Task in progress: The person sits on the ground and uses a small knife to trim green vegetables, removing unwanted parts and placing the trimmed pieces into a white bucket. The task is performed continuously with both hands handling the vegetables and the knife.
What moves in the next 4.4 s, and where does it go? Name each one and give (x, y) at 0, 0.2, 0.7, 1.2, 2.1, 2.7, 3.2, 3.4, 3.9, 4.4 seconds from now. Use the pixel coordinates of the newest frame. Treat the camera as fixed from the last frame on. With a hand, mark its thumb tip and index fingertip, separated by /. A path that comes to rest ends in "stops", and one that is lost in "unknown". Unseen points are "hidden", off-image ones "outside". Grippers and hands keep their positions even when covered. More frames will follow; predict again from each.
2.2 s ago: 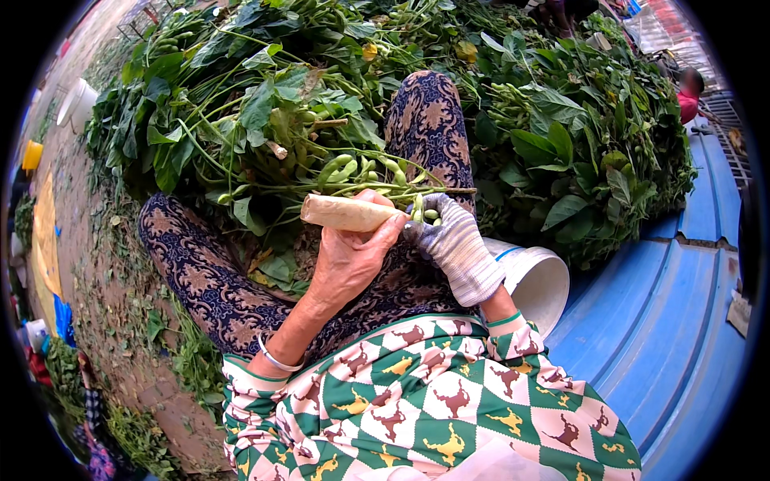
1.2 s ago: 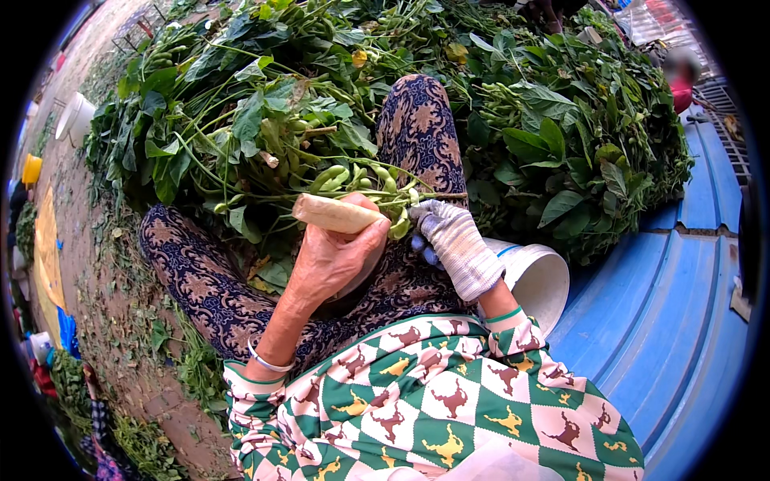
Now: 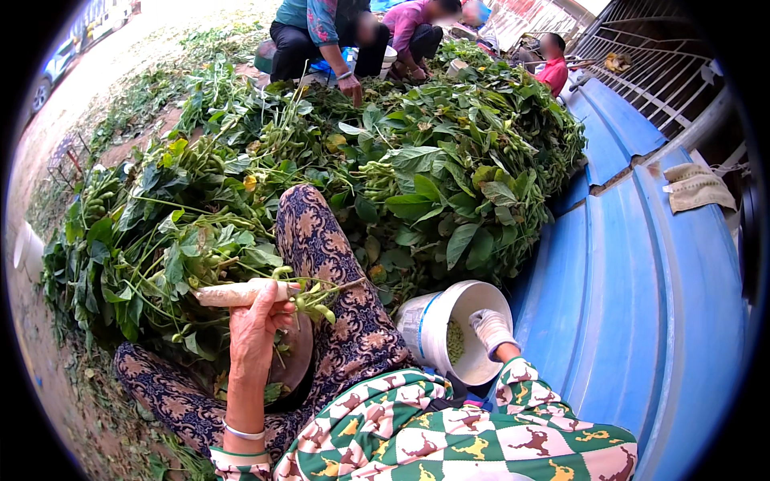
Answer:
small knife with pale wooden handle: (244, 293) (252, 275) (266, 298) (263, 318) (271, 331) (267, 339) (289, 282) (235, 293) (235, 345) (256, 353)
soybean stalk with green pods: (283, 301) (290, 292) (286, 282) (295, 295) (289, 302) (284, 305) (308, 301) (295, 303) (280, 304) (283, 309)
left hand: (270, 283)/(277, 282) (281, 263)/(284, 254) (302, 285)/(303, 281) (301, 307)/(297, 307) (307, 317)/(302, 317) (302, 326)/(299, 322) (298, 282)/(292, 282) (277, 285)/(272, 283) (277, 328)/(277, 321) (288, 337)/(287, 330)
right hand: (470, 320)/(472, 320) (439, 282)/(431, 299) (325, 293)/(322, 308) (309, 321)/(313, 312) (315, 324)/(323, 323) (318, 319)/(316, 338) (320, 323)/(310, 333) (321, 321)/(306, 324) (332, 301)/(316, 290) (352, 330)/(337, 326)

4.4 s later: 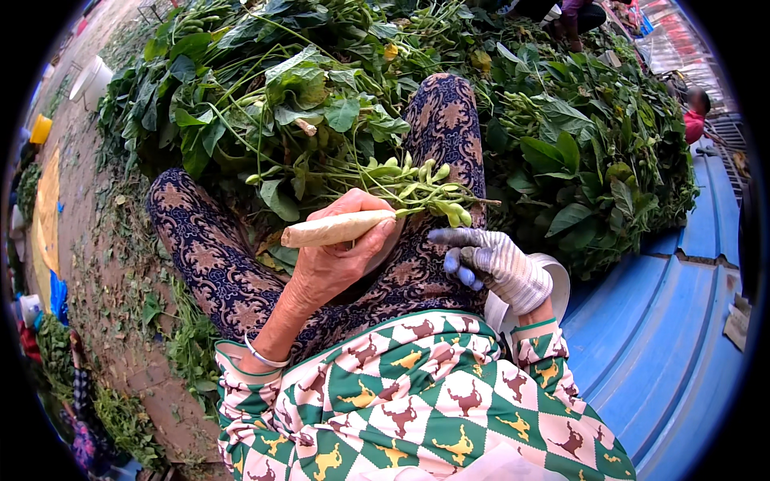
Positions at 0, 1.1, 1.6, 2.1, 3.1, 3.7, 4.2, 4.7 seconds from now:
small knife with pale wooden handle: (339, 228) (318, 223) (325, 223) (335, 226) (355, 211) (348, 197) (339, 195) (346, 197)
soybean stalk with green pods: (397, 191) (391, 188) (393, 188) (394, 187) (398, 179) (406, 176) (406, 181) (405, 185)
left hand: (387, 225)/(390, 217) (375, 216)/(373, 215) (376, 217)/(378, 217) (386, 224)/(389, 219) (405, 204)/(400, 204) (401, 192)/(395, 192) (393, 191)/(393, 192) (394, 197)/(391, 198)
right hand: (457, 249)/(438, 236) (388, 233)/(397, 224) (392, 232)/(400, 225) (394, 232)/(394, 241) (450, 207)/(424, 211) (448, 208)/(434, 207) (405, 225)/(415, 220) (401, 226)/(408, 225)

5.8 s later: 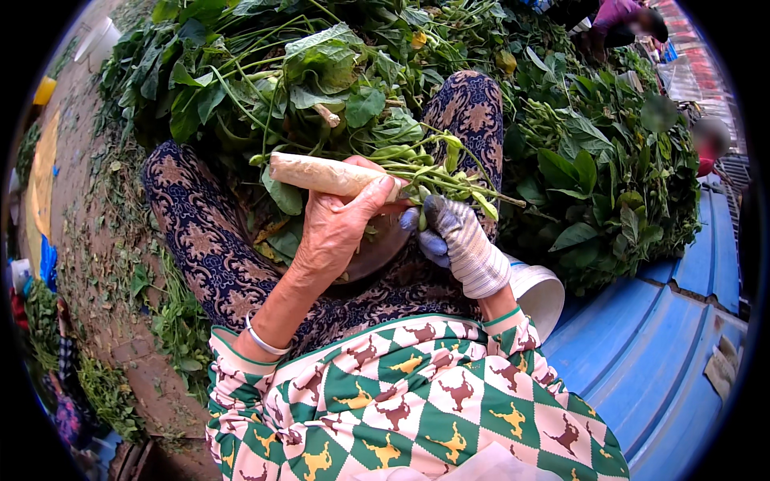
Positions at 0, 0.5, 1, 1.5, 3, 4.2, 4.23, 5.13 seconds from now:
small knife with pale wooden handle: (336, 177) (336, 187) (339, 182) (340, 175) (337, 209) (349, 204) (349, 204) (358, 208)
soybean stalk with green pods: (423, 172) (411, 168) (413, 161) (421, 162) (409, 172) stops
left hand: (388, 181)/(390, 180) (390, 191)/(384, 190) (388, 185)/(383, 186) (395, 179)/(388, 179) (393, 206)/(392, 208) (405, 209)/(401, 207) (406, 209)/(401, 207) (406, 216)/(398, 210)
right hand: (427, 205)/(408, 222) (388, 206)/(403, 201) (410, 204)/(405, 202) (422, 207)/(416, 204) (401, 226)/(415, 221) (409, 221)/(420, 209) (410, 221)/(420, 208) (409, 217)/(415, 214)

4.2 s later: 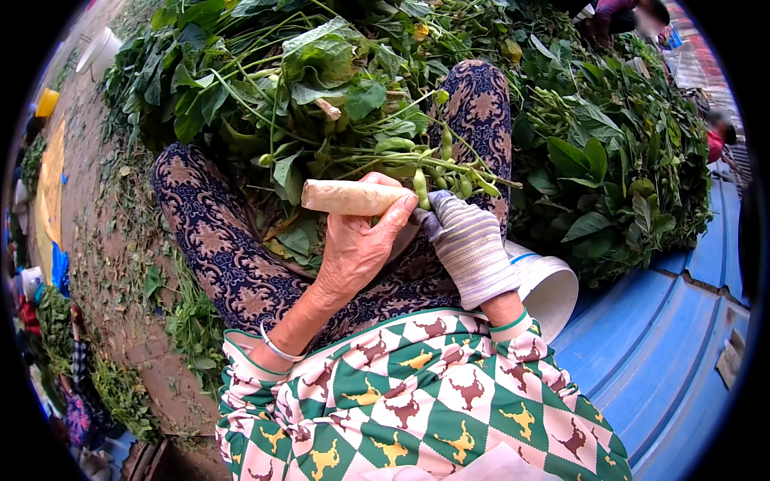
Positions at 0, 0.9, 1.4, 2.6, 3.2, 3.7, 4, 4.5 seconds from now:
small knife with pale wooden handle: (357, 198) (366, 202) (337, 196) (327, 179) (332, 180) (329, 189) (332, 188) (347, 195)
soybean stalk with green pods: (416, 161) (414, 163) (417, 161) (422, 166) (435, 166) (421, 164) (422, 168) (424, 175)
left hand: (414, 202)/(410, 200) (415, 209)/(406, 203) (395, 191)/(393, 192) (377, 173)/(372, 172) (389, 178)/(386, 174) (388, 185)/(390, 183) (390, 187)/(391, 183) (390, 190)/(384, 188)
right hand: (420, 214)/(430, 201) (418, 210)/(425, 207) (439, 188)/(428, 203) (416, 199)/(407, 199) (403, 205)/(404, 212) (400, 202)/(404, 194) (401, 208)/(407, 205) (398, 207)/(401, 200)

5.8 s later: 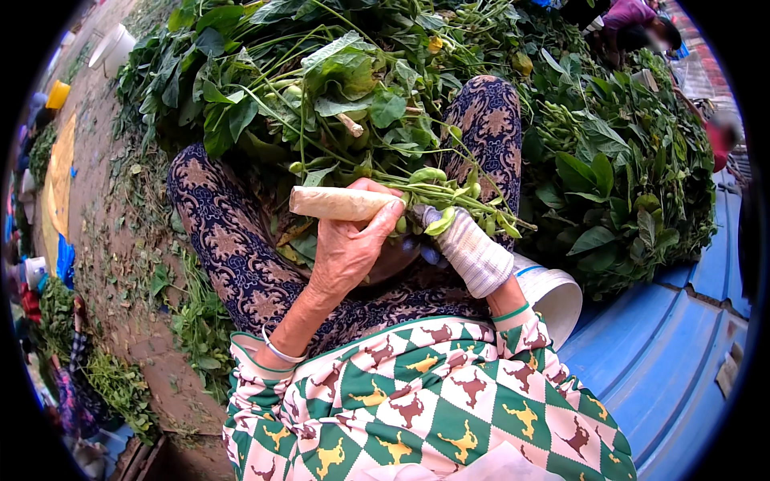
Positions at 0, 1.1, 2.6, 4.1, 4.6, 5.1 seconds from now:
small knife with pale wooden handle: (344, 204) (342, 205) (338, 185) (342, 212) (348, 218) (351, 202)
left hand: (400, 207)/(400, 205) (399, 202)/(395, 200) (393, 187)/(394, 185) (397, 211)/(392, 211) (399, 213)/(394, 213) (406, 197)/(407, 188)
right hand: (415, 208)/(409, 223) (411, 221)/(405, 227) (431, 197)/(405, 219) (396, 226)/(392, 209) (399, 224)/(399, 218) (406, 226)/(401, 227)

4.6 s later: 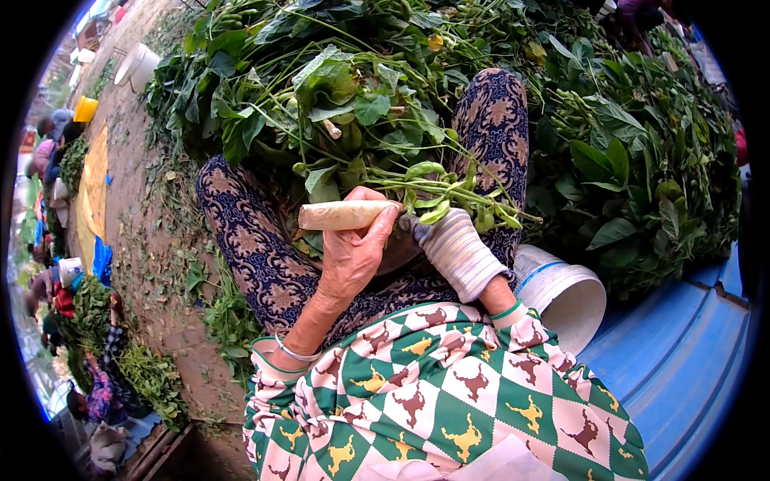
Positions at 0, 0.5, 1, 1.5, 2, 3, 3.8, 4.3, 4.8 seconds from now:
small knife with pale wooden handle: (348, 215) (345, 201) (357, 163) (384, 191) (367, 203) (369, 217) (358, 219) (266, 190) (310, 221)
soybean stalk with green pods: (431, 189) (433, 194) (431, 195) (441, 150) (443, 162) (438, 164) (427, 163) (454, 153) (449, 157)
left hand: (395, 209)/(391, 209) (397, 193)/(398, 185) (407, 173)/(405, 170) (431, 186)/(437, 177) (417, 196)/(412, 190) (417, 212)/(411, 211) (398, 206)/(390, 195) (305, 178)/(305, 168) (357, 210)/(351, 202)
right hand: (405, 220)/(407, 215) (414, 222)/(411, 223) (417, 252)/(410, 267) (469, 171)/(456, 181) (434, 212)/(435, 201) (420, 219)/(433, 208) (430, 201)/(423, 214) (433, 193)/(419, 204) (413, 230)/(401, 236)

